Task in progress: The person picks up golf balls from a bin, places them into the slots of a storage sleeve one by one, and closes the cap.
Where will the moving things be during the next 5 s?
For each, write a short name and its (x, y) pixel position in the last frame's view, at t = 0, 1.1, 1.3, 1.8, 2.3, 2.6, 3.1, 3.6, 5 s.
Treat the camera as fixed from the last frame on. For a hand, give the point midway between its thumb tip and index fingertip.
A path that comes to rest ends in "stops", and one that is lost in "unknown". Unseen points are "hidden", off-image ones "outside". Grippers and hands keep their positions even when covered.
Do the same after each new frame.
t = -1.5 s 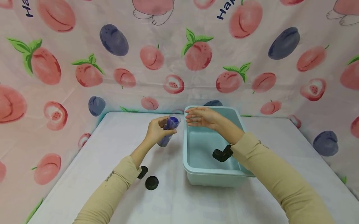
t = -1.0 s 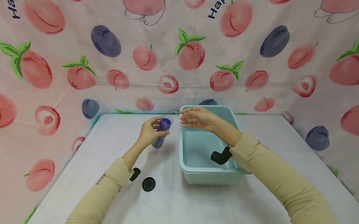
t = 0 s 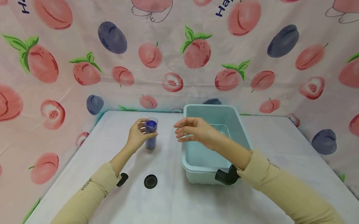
clear storage sleeve with blue golf balls: (151, 134) (144, 140) stops
round black cap: (150, 182) (150, 182) (150, 182) (150, 182) (150, 182) (150, 182) (151, 181) (151, 180) (147, 162)
left hand: (154, 127) (147, 133) (146, 135) (146, 136) stops
right hand: (177, 129) (147, 172) (144, 173) (148, 170) (150, 172) (152, 176) (152, 181) (152, 181) (146, 161)

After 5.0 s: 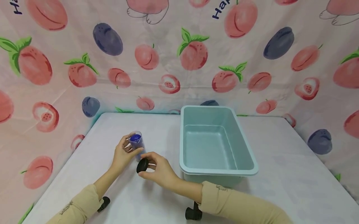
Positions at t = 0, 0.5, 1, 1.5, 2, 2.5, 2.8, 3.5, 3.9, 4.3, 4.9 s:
round black cap: (142, 166) (143, 152) (140, 142) (134, 129) (136, 120) (133, 119) (132, 124) (133, 134) stops
right hand: (141, 165) (141, 153) (136, 141) (130, 129) (131, 121) (130, 120) (129, 126) (132, 136) (133, 138) stops

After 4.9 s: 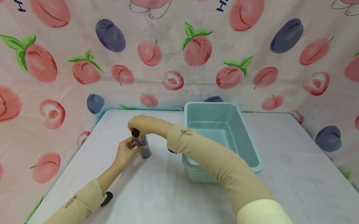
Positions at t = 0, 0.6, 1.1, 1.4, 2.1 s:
left hand: (145, 142) (136, 136) (134, 140) stops
right hand: (139, 137) (146, 131) (151, 133) (151, 134) (153, 136)

